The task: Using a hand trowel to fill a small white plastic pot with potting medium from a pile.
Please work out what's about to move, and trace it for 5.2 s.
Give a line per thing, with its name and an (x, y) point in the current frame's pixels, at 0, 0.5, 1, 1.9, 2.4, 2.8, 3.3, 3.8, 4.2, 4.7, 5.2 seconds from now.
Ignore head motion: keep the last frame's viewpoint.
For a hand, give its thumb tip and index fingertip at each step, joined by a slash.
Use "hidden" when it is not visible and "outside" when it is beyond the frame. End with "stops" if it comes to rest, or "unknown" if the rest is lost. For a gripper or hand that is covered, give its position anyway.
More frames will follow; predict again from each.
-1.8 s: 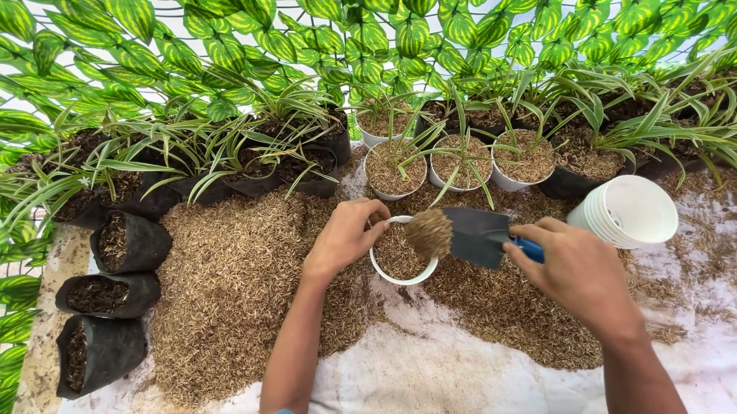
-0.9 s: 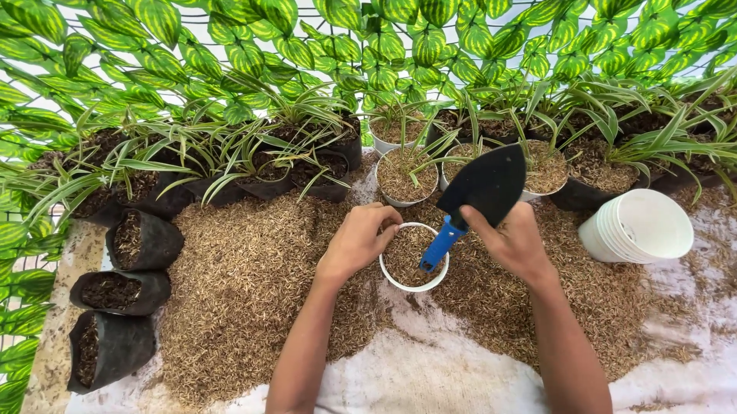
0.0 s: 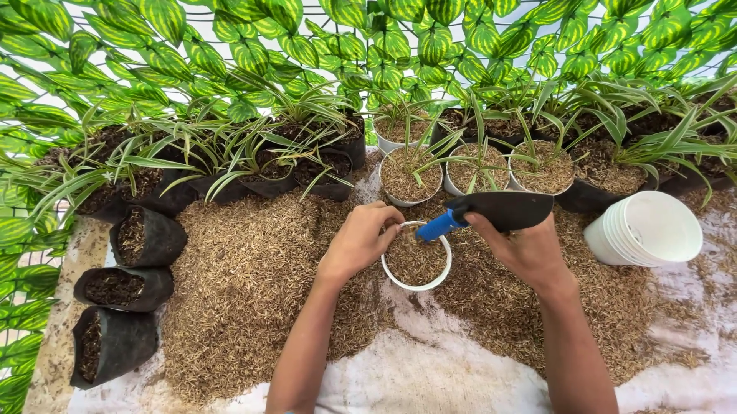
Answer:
hand trowel with black blade and blue handle: (479, 213) (478, 223) (471, 229) (482, 218) (482, 209) (476, 213) (478, 215) (475, 220) (467, 230) (466, 251) (476, 240)
right hand: (470, 207)/(474, 217) (463, 222)/(466, 235) (457, 234)/(460, 244) (473, 217)/(472, 223) (476, 203)/(480, 224) (470, 206)/(464, 216) (472, 210)/(467, 217) (463, 217)/(462, 222) (453, 227)/(447, 229) (449, 251)/(443, 256) (474, 244)/(469, 251)

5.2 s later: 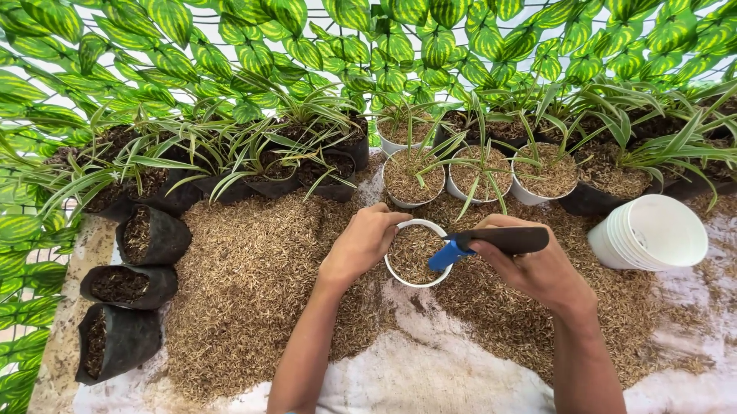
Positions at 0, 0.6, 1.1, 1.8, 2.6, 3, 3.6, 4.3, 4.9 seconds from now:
hand trowel with black blade and blue handle: (479, 241) (478, 237) (476, 237) (509, 225) (562, 252) (556, 252) (555, 251) (556, 253) (495, 248)
left hand: (394, 230)/(411, 221) (395, 229)/(409, 221) (394, 229)/(409, 221) (419, 256)/(415, 212) (416, 296)/(423, 208) (413, 285)/(413, 213) (437, 223)/(379, 172) (417, 305)/(404, 210) (409, 292)/(413, 207)
right hand: (477, 246)/(472, 253) (462, 240)/(457, 239) (464, 236)/(457, 240) (485, 251)/(478, 243) (588, 256)/(587, 247) (567, 259)/(575, 255) (565, 259)/(573, 253) (569, 259)/(576, 264) (515, 257)/(520, 246)

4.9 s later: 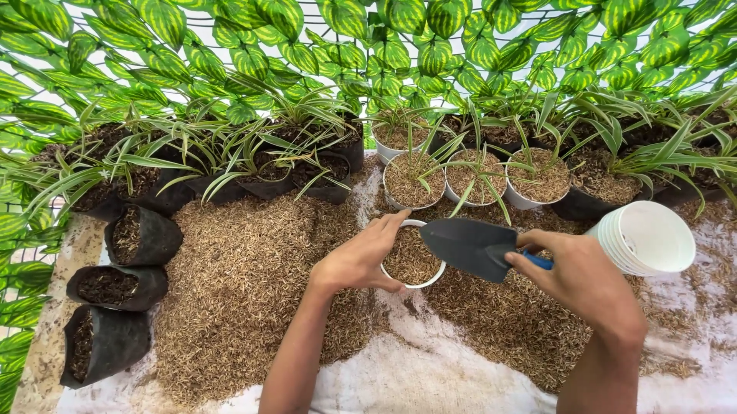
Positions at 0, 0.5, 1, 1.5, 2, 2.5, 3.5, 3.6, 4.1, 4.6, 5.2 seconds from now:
hand trowel with black blade and blue handle: (489, 252) (518, 212) (487, 227) (465, 243) (534, 233) (546, 228) (547, 252) (545, 253) (485, 231) (485, 207) (484, 229)
left hand: (403, 295)/(408, 209) (403, 303)/(412, 216) (412, 301)/(411, 220) (411, 302)/(412, 221) (411, 296)/(416, 217) (412, 299)/(417, 218) (418, 266)/(409, 211) (403, 242)/(405, 217) (389, 235)/(399, 221) stops
right hand: (508, 262)/(514, 251) (504, 217)/(498, 203) (462, 219)/(470, 241) (442, 251)/(447, 244) (554, 255)/(549, 242) (548, 245)/(564, 224) (565, 259)/(559, 258) (561, 262)/(557, 262) (507, 250)/(512, 225) (472, 219)/(471, 235) (461, 220)/(463, 237)

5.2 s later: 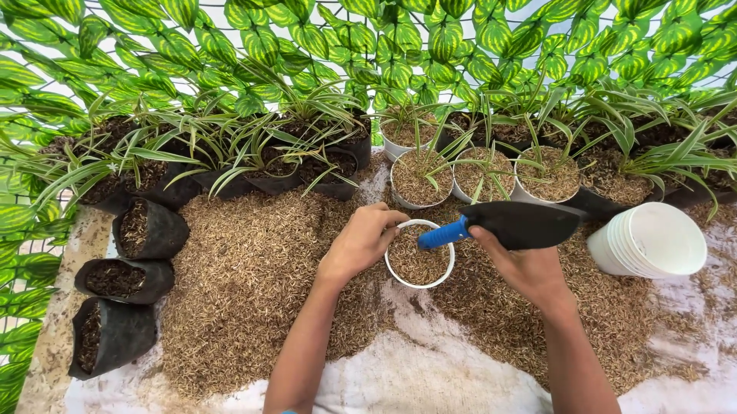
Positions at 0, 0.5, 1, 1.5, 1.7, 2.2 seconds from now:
hand trowel with black blade and blue handle: (493, 225) (486, 233) (514, 226) (503, 260) stops
left hand: (396, 231)/(407, 223) (407, 264)/(408, 220) (361, 195)/(361, 182) (318, 171)/(323, 168) (311, 169)/(320, 175) (347, 175)/(333, 170)
right hand: (470, 216)/(471, 234) (464, 237)/(464, 241) (491, 225)/(495, 239) (502, 268)/(529, 270) (500, 272)/(508, 253) (504, 258)/(515, 231)

